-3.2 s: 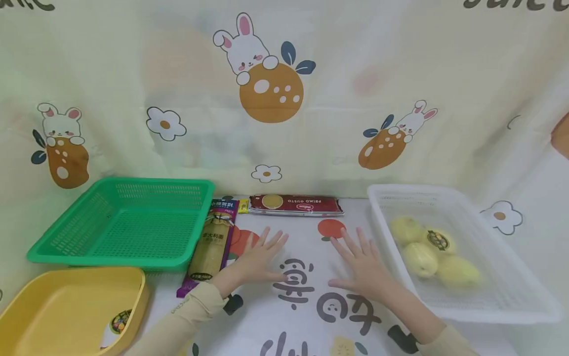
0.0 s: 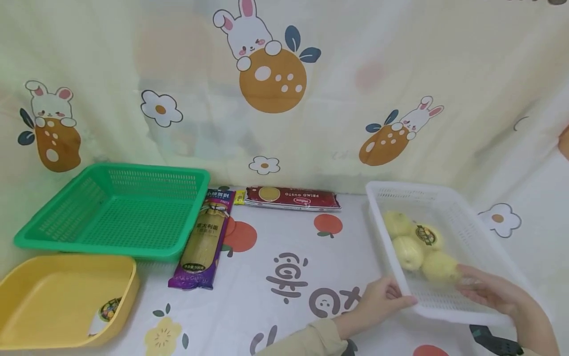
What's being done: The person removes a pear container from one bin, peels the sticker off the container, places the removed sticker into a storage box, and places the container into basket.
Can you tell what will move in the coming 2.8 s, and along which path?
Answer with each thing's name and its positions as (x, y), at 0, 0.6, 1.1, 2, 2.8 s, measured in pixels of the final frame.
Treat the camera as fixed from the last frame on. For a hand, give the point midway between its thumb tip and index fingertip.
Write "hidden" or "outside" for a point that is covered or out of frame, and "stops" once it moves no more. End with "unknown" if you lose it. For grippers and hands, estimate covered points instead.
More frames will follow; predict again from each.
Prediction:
clear plastic container of pears: (421, 247) (421, 245) (424, 243) (432, 244) hidden
left hand: (413, 295) (414, 295) (415, 295) (415, 294) (378, 253)
right hand: (460, 268) (463, 266) (466, 263) (480, 259) unknown

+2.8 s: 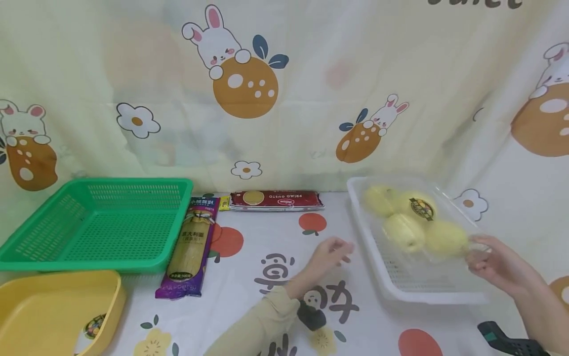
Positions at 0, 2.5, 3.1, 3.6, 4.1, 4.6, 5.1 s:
left hand: (359, 245) (237, 296) (238, 302) (240, 301) (240, 287) (240, 288) (238, 292)

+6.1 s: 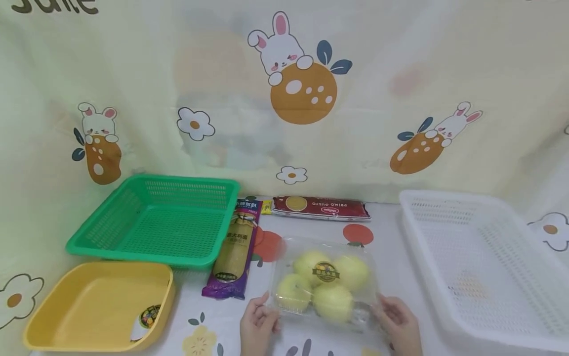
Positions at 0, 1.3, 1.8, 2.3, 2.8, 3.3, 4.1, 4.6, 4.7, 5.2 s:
left hand: (283, 297) (281, 304) (278, 302) (282, 312) stops
right hand: (380, 296) (382, 297) (387, 294) (386, 293) (388, 271) (338, 266) (323, 277) stops

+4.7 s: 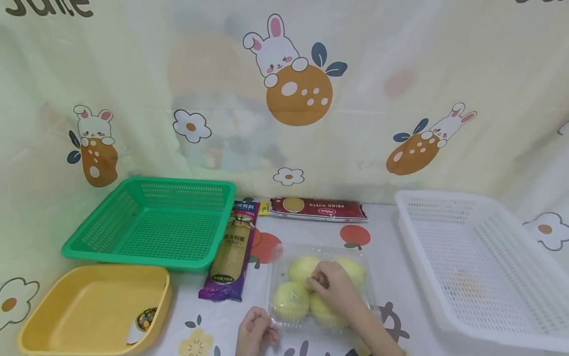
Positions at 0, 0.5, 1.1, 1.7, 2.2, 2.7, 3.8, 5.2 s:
round black and gold fruit sticker: (323, 280) (317, 279) (319, 279) (321, 278) (325, 277) (330, 277) (338, 275) (253, 263)
left hand: (279, 311) (279, 312) (279, 312) (279, 312) (279, 312) (279, 313) (268, 315) (193, 315)
right hand: (319, 278) (319, 278) (321, 277) (328, 273) (333, 269) (338, 269) (347, 267) (268, 253)

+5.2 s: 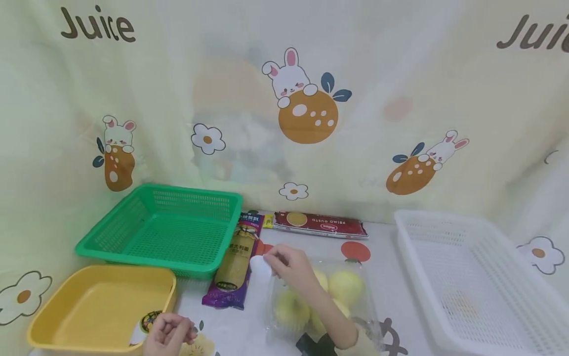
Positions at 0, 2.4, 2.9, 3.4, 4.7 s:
round black and gold fruit sticker: (260, 265) (155, 303) (162, 298) stops
right hand: (275, 257) (167, 308) (193, 309) (310, 291) (378, 317)

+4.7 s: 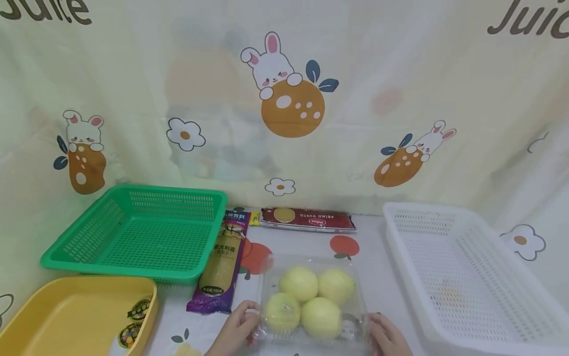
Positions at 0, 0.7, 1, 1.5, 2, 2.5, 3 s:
clear plastic container of pears: (311, 299) (305, 274) (283, 258) (246, 238) (205, 222) (170, 211) hidden
left hand: (271, 309) (260, 284) (237, 266) (202, 238) (163, 222) (130, 210) unknown
right hand: (369, 313) (370, 290) (347, 276) (307, 255) (264, 243) (218, 236) unknown

